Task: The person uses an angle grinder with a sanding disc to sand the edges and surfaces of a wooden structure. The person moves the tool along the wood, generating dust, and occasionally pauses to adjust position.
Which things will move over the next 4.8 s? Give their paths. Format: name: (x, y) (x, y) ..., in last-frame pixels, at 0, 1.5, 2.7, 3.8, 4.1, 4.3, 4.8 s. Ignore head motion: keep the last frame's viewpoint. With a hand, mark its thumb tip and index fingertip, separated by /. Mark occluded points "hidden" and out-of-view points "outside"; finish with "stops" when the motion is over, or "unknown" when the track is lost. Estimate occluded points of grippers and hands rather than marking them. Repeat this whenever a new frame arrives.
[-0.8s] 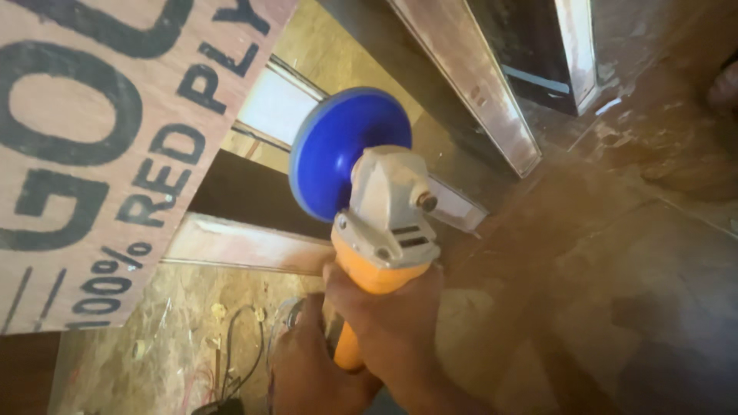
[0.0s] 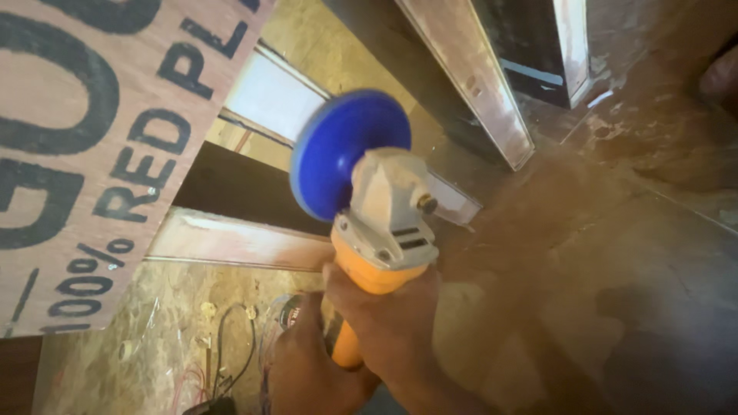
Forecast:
orange angle grinder with blue sanding disc: (383, 227) (384, 219) (375, 206) (378, 224) (369, 204) (366, 213) (366, 195)
left hand: (389, 346)/(334, 283) (374, 335)/(333, 286) (372, 330)/(325, 285) (369, 328)/(329, 282) (365, 323)/(316, 280) (366, 330)/(317, 277) (370, 324)/(324, 283)
right hand: (334, 270)/(352, 235) (318, 264)/(338, 233) (313, 266)/(335, 215) (315, 265)/(330, 233) (305, 263)/(313, 238) (303, 264)/(316, 234) (298, 265)/(314, 231)

